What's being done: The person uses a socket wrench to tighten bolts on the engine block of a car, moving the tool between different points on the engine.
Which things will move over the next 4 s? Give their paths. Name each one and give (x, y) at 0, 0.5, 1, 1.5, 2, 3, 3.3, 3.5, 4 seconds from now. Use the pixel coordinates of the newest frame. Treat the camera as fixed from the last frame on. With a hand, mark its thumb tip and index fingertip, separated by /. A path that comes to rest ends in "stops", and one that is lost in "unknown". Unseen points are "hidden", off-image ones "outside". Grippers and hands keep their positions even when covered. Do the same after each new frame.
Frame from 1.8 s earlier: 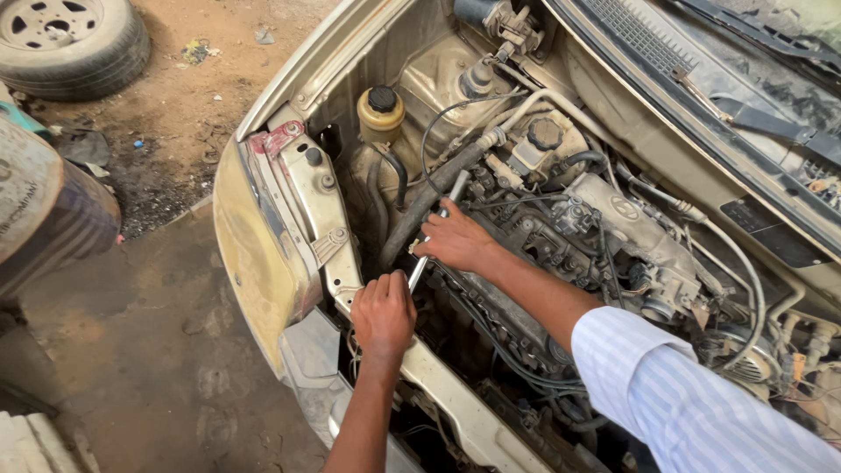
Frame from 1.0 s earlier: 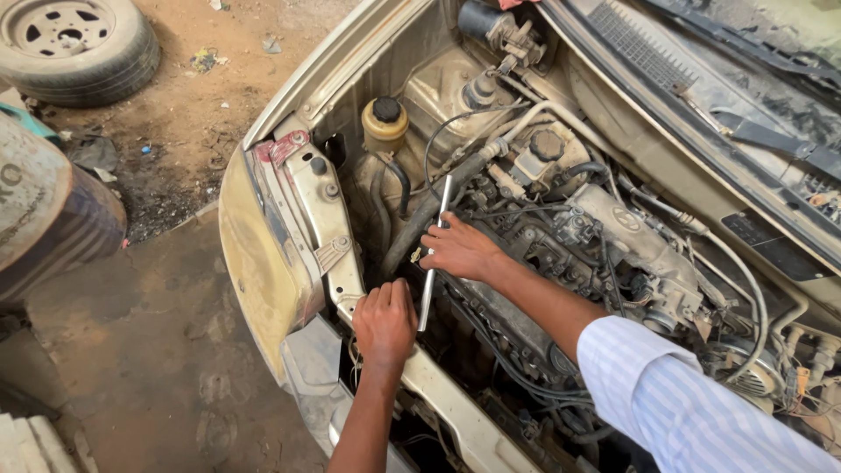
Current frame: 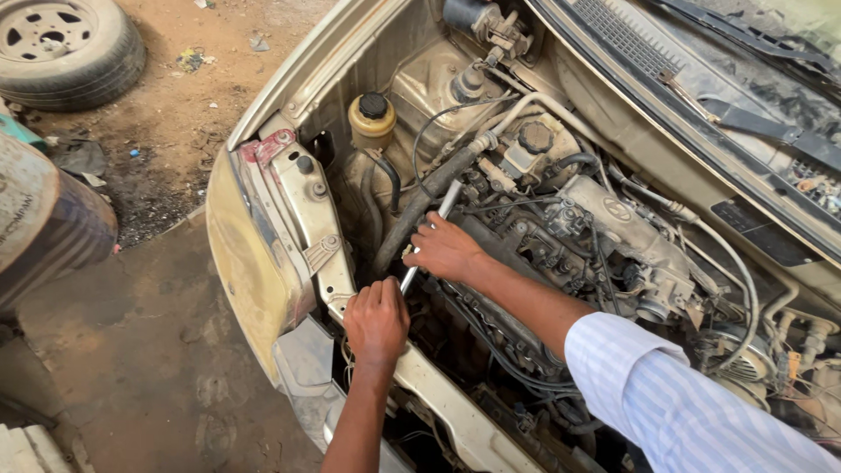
silver T-handle socket wrench: (430, 238) (430, 245) (434, 239) (433, 244) (446, 248) (637, 286) (647, 366) (665, 400) (635, 376)
right hand: (423, 258)/(421, 265) (427, 263)/(421, 269) (426, 265)/(421, 265) (429, 260)/(420, 266) (450, 259)/(448, 267) (622, 293)/(633, 276) (636, 368)/(643, 353) (650, 402)/(663, 394) (641, 390)/(634, 367)

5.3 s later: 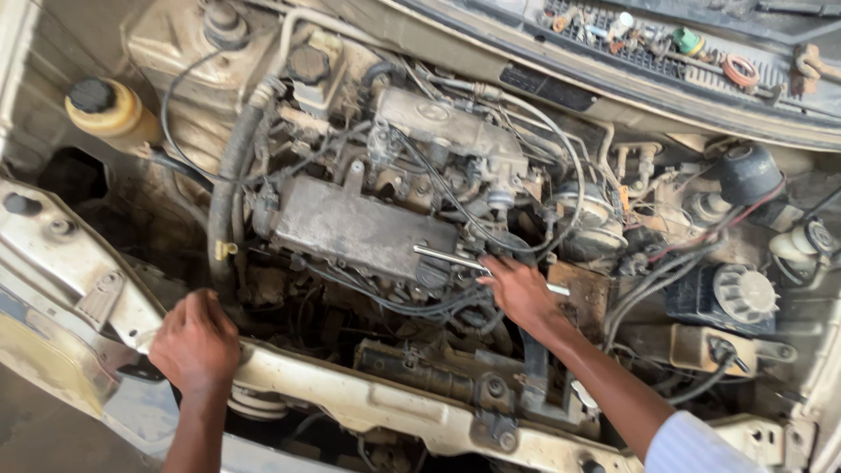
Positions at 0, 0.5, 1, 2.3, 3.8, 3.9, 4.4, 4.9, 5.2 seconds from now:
silver T-handle socket wrench: (490, 269) (478, 274) (475, 270) (477, 267) (483, 249) (479, 261) (496, 256) (484, 269) (470, 279)
right hand: (494, 276)/(478, 260) (487, 276)/(463, 269) (494, 279)/(464, 269) (487, 275)/(461, 256) (476, 262)/(472, 257) (485, 265)/(466, 261) (489, 268)/(486, 255) (476, 278)/(472, 270) (469, 284)/(457, 274)

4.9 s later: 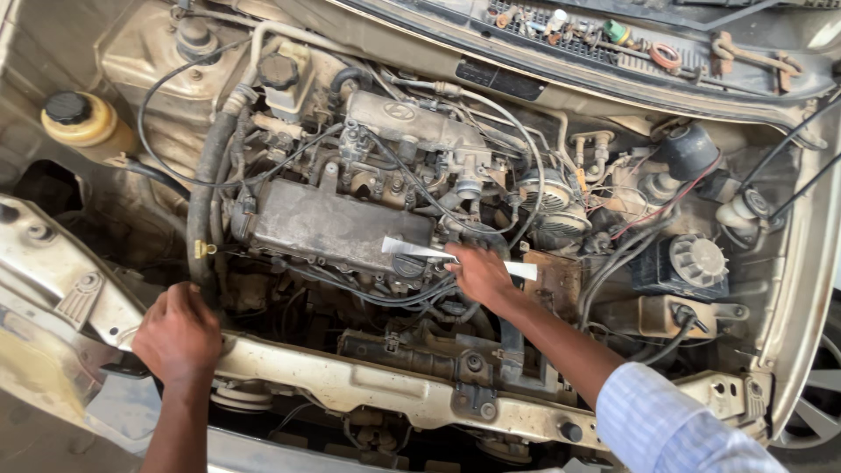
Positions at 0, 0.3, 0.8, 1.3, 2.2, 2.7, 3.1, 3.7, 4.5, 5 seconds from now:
silver T-handle socket wrench: (459, 259) (446, 270) (445, 253) (450, 249) (449, 254) (455, 248) (463, 259) (439, 259) (438, 263) (445, 252)
right hand: (452, 268)/(447, 262) (446, 275)/(434, 267) (454, 261)/(435, 248) (443, 259)/(441, 245) (452, 266)/(443, 254) (456, 259)/(454, 241) (461, 266)/(455, 258) (428, 265)/(433, 251) (433, 274)/(429, 266) (436, 261)/(435, 249)

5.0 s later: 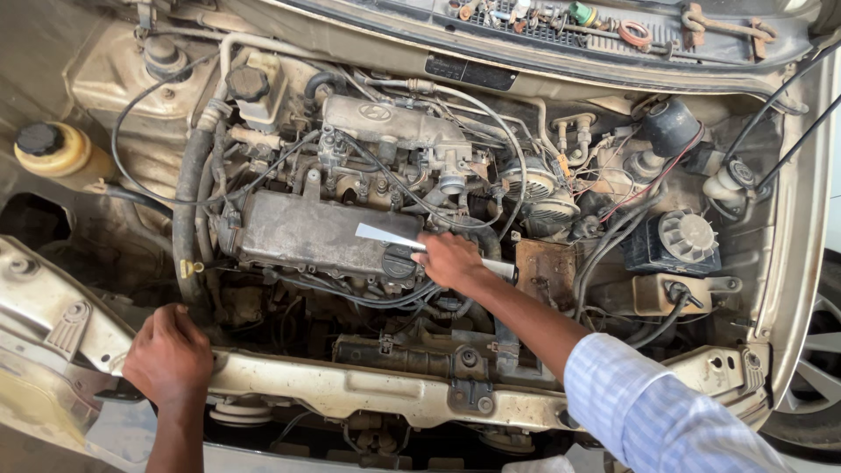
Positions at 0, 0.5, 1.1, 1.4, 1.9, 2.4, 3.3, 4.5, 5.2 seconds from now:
silver T-handle socket wrench: (435, 250) (431, 249) (423, 260) (448, 273) (480, 243) (474, 175) (431, 191) stops
right hand: (426, 260)/(425, 247) (418, 259)/(430, 255) (413, 267)/(417, 254) (444, 274)/(440, 272) (461, 247)/(464, 252) (454, 183)/(457, 182) (423, 203)/(424, 199) (426, 210)/(419, 199) (427, 203)/(411, 194)

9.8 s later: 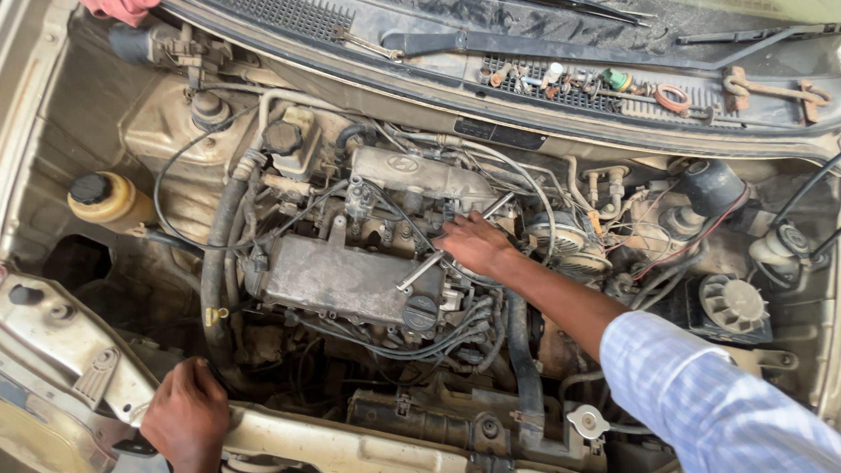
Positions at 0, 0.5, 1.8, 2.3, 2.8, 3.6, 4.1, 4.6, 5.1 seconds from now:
silver T-handle socket wrench: (456, 242) (454, 244) (459, 243) (455, 246) (454, 244) (463, 232) (360, 217) (367, 231) (367, 227)
right hand: (461, 246)/(432, 243) (469, 251)/(446, 248) (461, 252)/(456, 261) (459, 252)/(444, 249) (453, 250)/(442, 248) (459, 238)/(449, 227) (357, 241)/(349, 221) (370, 246)/(361, 230) (369, 245)/(359, 226)

